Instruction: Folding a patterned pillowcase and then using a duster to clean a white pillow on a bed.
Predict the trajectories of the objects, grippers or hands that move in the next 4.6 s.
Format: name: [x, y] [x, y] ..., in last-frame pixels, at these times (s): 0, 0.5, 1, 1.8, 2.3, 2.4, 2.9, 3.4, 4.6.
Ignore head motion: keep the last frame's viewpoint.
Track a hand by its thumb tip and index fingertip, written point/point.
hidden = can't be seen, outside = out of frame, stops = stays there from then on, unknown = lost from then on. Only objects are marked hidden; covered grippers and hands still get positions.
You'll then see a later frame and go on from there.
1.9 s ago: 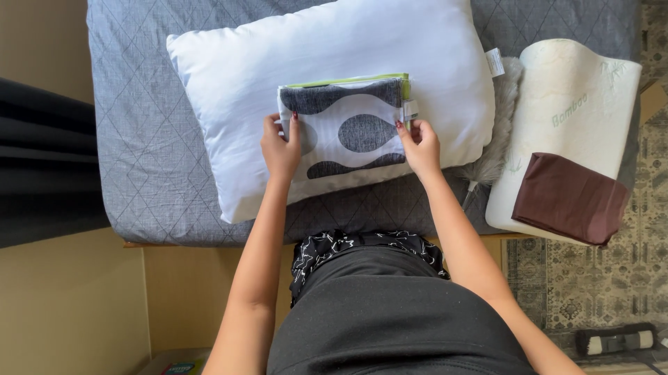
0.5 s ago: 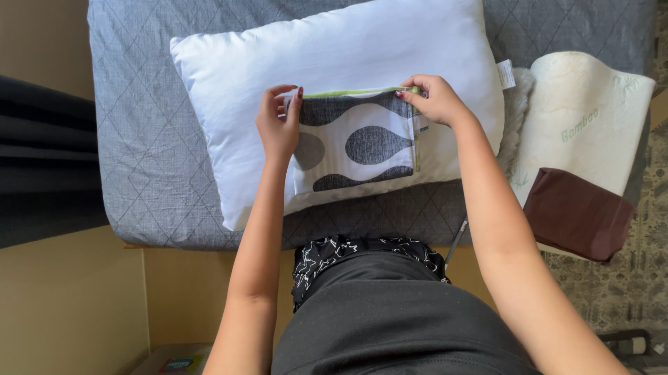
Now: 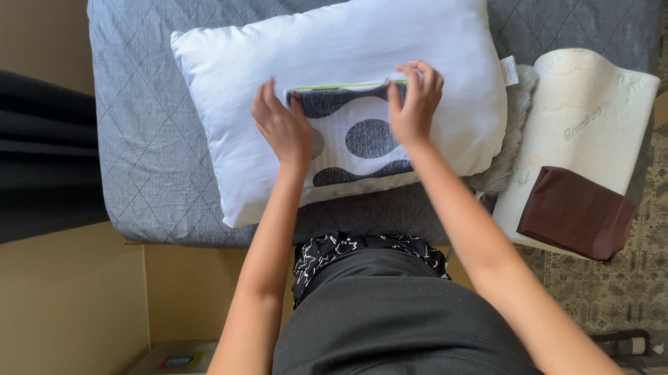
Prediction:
grey and white patterned pillowcase: [350, 133] [361, 134] [358, 163] [395, 289] [513, 282] [533, 276] [536, 233] stops
left hand: [301, 100]/[281, 86] [318, 137]/[300, 105] [308, 165]/[298, 165] [349, 271]/[349, 250] [456, 262]/[457, 240] [480, 248]/[480, 227] [491, 219]/[483, 209] [484, 230]/[475, 225] [490, 218]/[476, 211]
right hand: [388, 87]/[392, 76] [404, 120]/[415, 93] [399, 163]/[406, 155] [426, 301]/[435, 292] [547, 308]/[552, 301] [571, 298]/[575, 292] [558, 248]/[569, 245] [554, 255]/[571, 254] [554, 262]/[568, 258]

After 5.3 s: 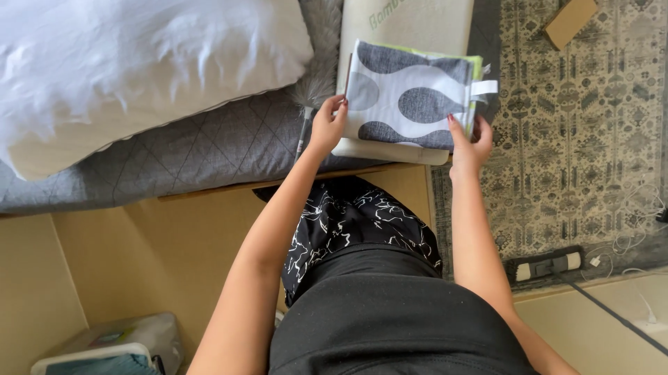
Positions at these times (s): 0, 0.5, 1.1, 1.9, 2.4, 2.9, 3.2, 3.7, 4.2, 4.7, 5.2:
fluffy grey duster: [323, 47] [323, 47] [328, 33] outside [284, 3] [230, 41] [237, 24] [205, 22] [93, 62] [60, 78] [63, 195]
white pillow: [136, 63] [136, 63] [136, 63] [162, 31] [113, 35] [108, 36] [106, 44] [123, 47] [102, 42] [68, 40] [93, 15]
left hand: [342, 104]/[342, 98] [232, 146]/[232, 137] [49, 131]/[31, 126] [77, 124]/[89, 128] [93, 165]/[109, 166] [93, 164]/[110, 166] [94, 164]/[112, 166] [113, 167]/[135, 177] [84, 163]/[110, 163] [46, 164]/[75, 152] [109, 229]/[120, 205]
right hand: [451, 119]/[473, 116] [332, 178]/[335, 163] [291, 149]/[299, 159] [160, 146]/[169, 146] [288, 133]/[290, 132] [291, 158]/[290, 158] [270, 154]/[269, 157] [254, 161]/[255, 168] [208, 158]/[215, 160] [201, 165]/[207, 173] [180, 194]/[190, 197]

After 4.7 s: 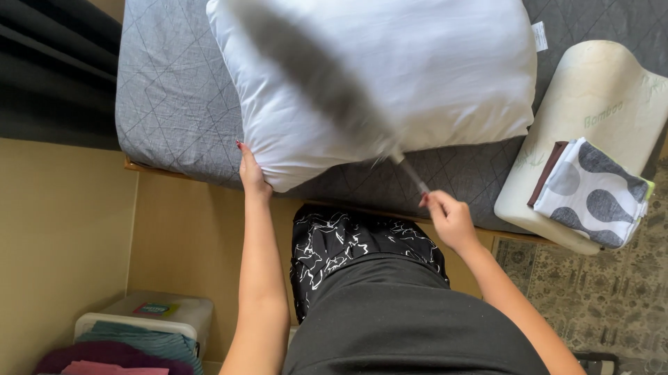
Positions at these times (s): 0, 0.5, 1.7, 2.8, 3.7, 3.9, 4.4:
fluffy grey duster: [318, 83] [284, 189] [301, 205] [288, 218] [318, 362] [286, 249] [285, 326]
white pillow: [381, 68] [433, 49] stops
left hand: [240, 145]/[258, 139] [241, 214]/[256, 194] [251, 313]/[243, 287] [285, 301]/[285, 278] [242, 361]/[231, 327] [247, 353]/[237, 313] [251, 342]/[250, 290]
right hand: [425, 201]/[420, 208] [405, 223]/[404, 227] [425, 263]/[404, 251] [413, 263]/[391, 247] [455, 293]/[424, 306] [448, 261]/[420, 251] [414, 283]/[408, 269]

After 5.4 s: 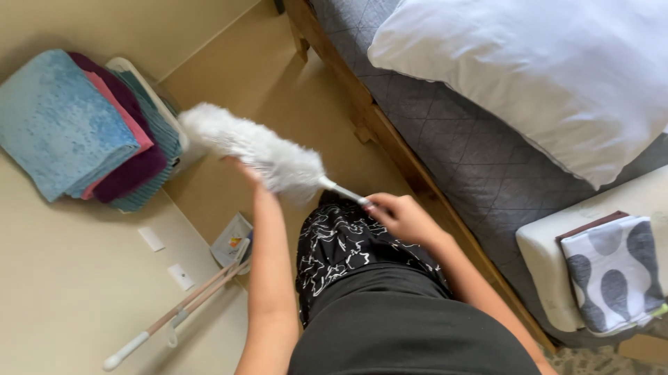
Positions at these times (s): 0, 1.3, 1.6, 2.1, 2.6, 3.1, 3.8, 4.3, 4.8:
fluffy grey duster: [263, 152] [402, 108] [464, 94] [535, 87] [399, 99] [629, 173] [632, 175] [634, 233] [537, 80]
white pillow: [543, 60] [543, 60] [543, 60] [543, 60] [543, 60] [551, 62] [568, 79] [571, 75] [565, 68]
left hand: [222, 162]/[246, 134] [343, 97]/[359, 100] [354, 70]/[361, 77] [370, 56]/[367, 62] [368, 96]/[367, 99] [394, 74]/[392, 53] [488, 90]/[499, 60] [481, 87]/[489, 58] [501, 131]/[506, 103]
right hand: [369, 212]/[364, 205] [455, 193]/[459, 200] [468, 196]/[464, 201] [488, 195]/[480, 208] [447, 179]/[446, 190] [517, 187]/[493, 189] [527, 226]/[508, 230] [537, 241]/[516, 243] [537, 190]/[539, 183]

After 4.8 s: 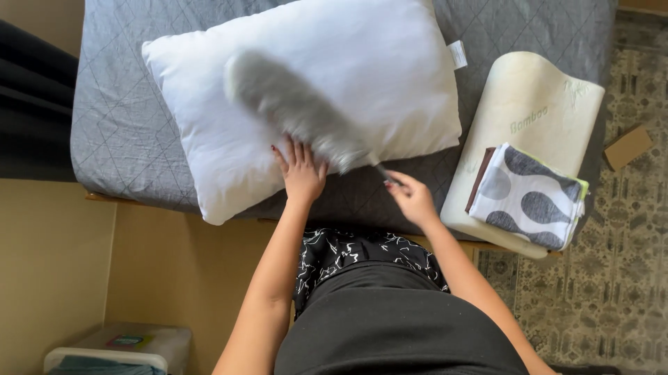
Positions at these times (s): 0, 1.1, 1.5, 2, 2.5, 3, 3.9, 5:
fluffy grey duster: [305, 115] [395, 40] [441, 50] [229, 193] [263, 125] [312, 93] [199, 163] [375, 121]
white pillow: [308, 96] [304, 103] [303, 101] [315, 101] [325, 98] [318, 109] [320, 106] [332, 123]
left hand: [325, 167]/[306, 146] [325, 166]/[297, 141] [327, 169]/[298, 141] [325, 202]/[314, 174] [290, 234]/[278, 216] [225, 214]/[239, 211] [245, 223]/[254, 226] [246, 225]/[254, 230]
right hand: [392, 185]/[390, 175] [440, 134]/[438, 118] [455, 148]/[457, 135] [333, 207]/[320, 190] [340, 205]/[337, 192] [346, 196]/[347, 181] [292, 221]/[290, 202] [375, 224]/[381, 206]

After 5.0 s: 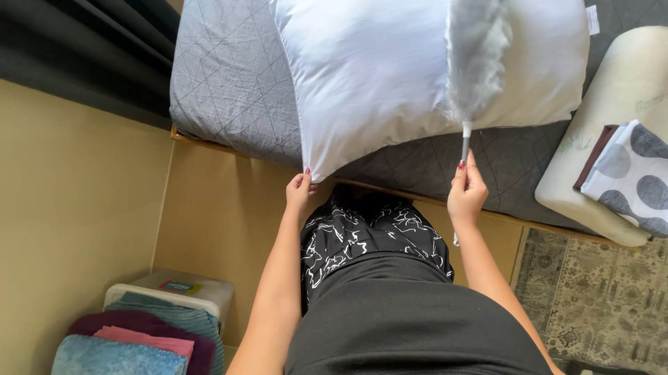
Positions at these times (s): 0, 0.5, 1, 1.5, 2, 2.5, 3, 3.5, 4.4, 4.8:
fluffy grey duster: [476, 57] [341, 135] [575, 51] [619, 5] [399, 22] outside outside outside [276, 80] outside
white pillow: [428, 57] [426, 54] [421, 47] [420, 40] [419, 49] [408, 47] [418, 45] [410, 54] [402, 45] [396, 51]
left hand: [309, 171]/[314, 178] [307, 163]/[295, 149] [413, 102]/[379, 92] [396, 120]/[379, 131] [394, 160]/[380, 169] [391, 161]/[376, 171] [389, 161]/[375, 172] [387, 164]/[372, 174] [381, 134]/[367, 150] [378, 145]/[370, 157]
right hand: [456, 169]/[464, 151] [436, 207]/[433, 191] [545, 185]/[551, 170] [564, 144]/[572, 131] [501, 132]/[501, 114] [485, 130]/[485, 115] [598, 69]/[608, 49] [551, 59]/[549, 43] [411, 153]/[402, 132] [431, 103]/[431, 80]

